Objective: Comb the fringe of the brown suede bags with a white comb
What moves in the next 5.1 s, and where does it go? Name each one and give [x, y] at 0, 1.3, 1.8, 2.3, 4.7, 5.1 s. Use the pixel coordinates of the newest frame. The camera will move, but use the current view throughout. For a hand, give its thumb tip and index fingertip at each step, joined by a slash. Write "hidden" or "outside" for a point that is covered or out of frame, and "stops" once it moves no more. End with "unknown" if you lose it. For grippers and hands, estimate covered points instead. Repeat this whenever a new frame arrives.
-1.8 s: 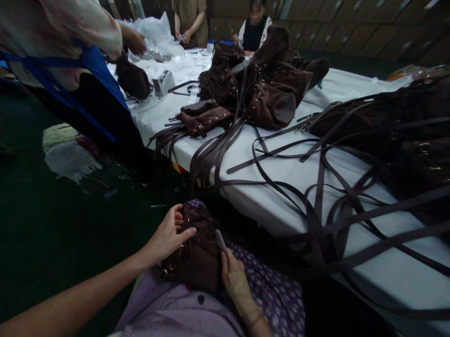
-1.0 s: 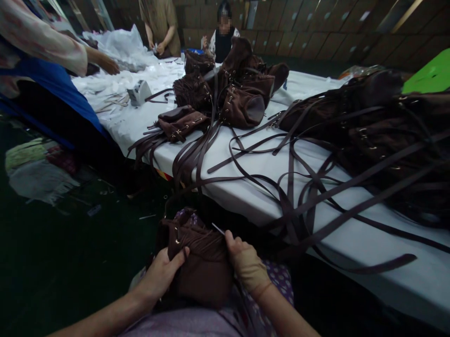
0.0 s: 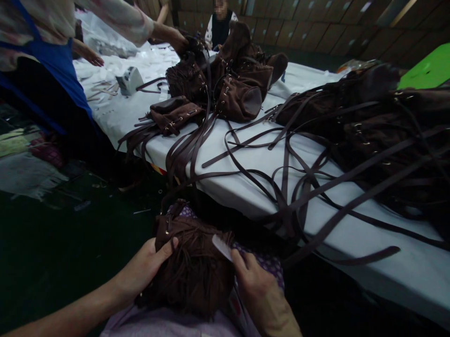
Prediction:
white comb: [224, 248] [209, 246] [216, 237] [221, 230] [272, 246] [248, 222]
brown suede fringed bag: [191, 267] [164, 238] [184, 242] hidden hidden [171, 261]
left hand: [180, 239]/[189, 235] [185, 278]/[165, 295] [203, 221]/[204, 214] unknown
right hand: [248, 267]/[233, 249] [227, 240]/[225, 223] unknown

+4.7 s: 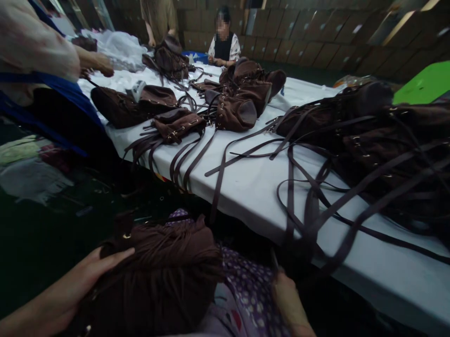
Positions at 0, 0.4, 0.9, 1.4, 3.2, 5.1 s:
white comb: [275, 260] [250, 234] [206, 239] [284, 246] [278, 251] [220, 233]
brown suede fringed bag: hidden [174, 272] [187, 264] [192, 261] [151, 237] [190, 260]
right hand: [275, 272]/[268, 268] [266, 270]/[258, 255] [226, 261]/[215, 244] [286, 248]/[280, 249] [281, 276]/[281, 256] [227, 254]/[225, 239]

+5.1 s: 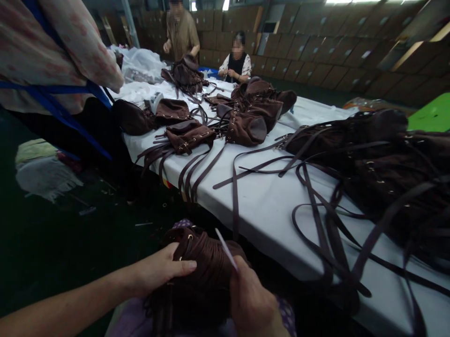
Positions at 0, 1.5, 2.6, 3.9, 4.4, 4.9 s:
white comb: [226, 250] hidden [278, 288] [329, 279] [224, 260] [299, 257]
brown suede fringed bag: [197, 279] [200, 300] [208, 291] [220, 286] [206, 296] [213, 289]
left hand: [202, 264]/[210, 259] [198, 279]/[208, 274] [204, 240]/[214, 253] [197, 265]/[204, 245] [216, 287]/[228, 268] [200, 227]/[219, 251]

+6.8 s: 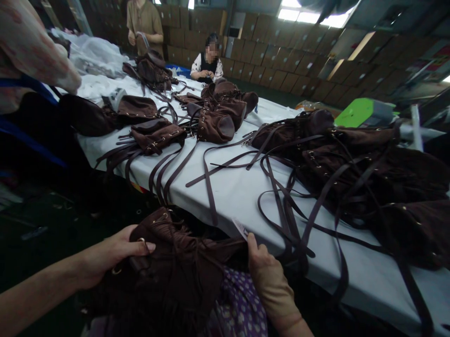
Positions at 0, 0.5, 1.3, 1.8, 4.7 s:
white comb: [241, 231] [284, 230] [232, 247] [194, 230] [199, 236]
brown suede fringed bag: [165, 276] [140, 281] [146, 284] [172, 264] [177, 253]
left hand: [157, 244]/[160, 236] [110, 241]/[121, 232] [134, 260]/[144, 253] [166, 276]/[192, 235] [170, 217]/[177, 229]
right hand: [257, 251]/[249, 237] [286, 249]/[279, 243] [255, 262]/[243, 246] [217, 234]/[197, 220] [206, 264]/[197, 242]

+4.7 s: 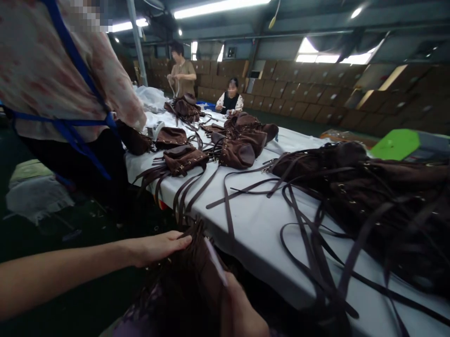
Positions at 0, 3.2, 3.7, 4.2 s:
white comb: [216, 262] outside hidden hidden
brown suede fringed bag: [190, 281] [185, 127] stops
brown suede fringed bag: outside outside [422, 241] [342, 188]
left hand: [194, 236]/[197, 250] [259, 246]/[263, 245] unknown
right hand: [222, 295]/[213, 269] outside unknown

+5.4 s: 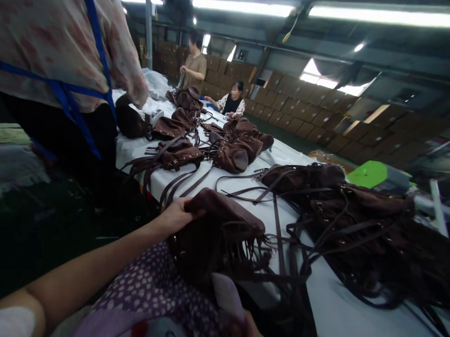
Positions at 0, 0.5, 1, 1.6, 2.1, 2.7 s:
white comb: hidden [287, 262] [306, 272] [265, 263] [254, 292] [258, 286]
brown suede fringed bag: [214, 239] [199, 271] [181, 254] [184, 236] [187, 215] [187, 202]
left hand: [208, 212]/[206, 209] [214, 205]/[207, 225] [195, 200]/[198, 213] [197, 192]/[197, 205] [212, 179]/[199, 194] [210, 171]/[202, 183]

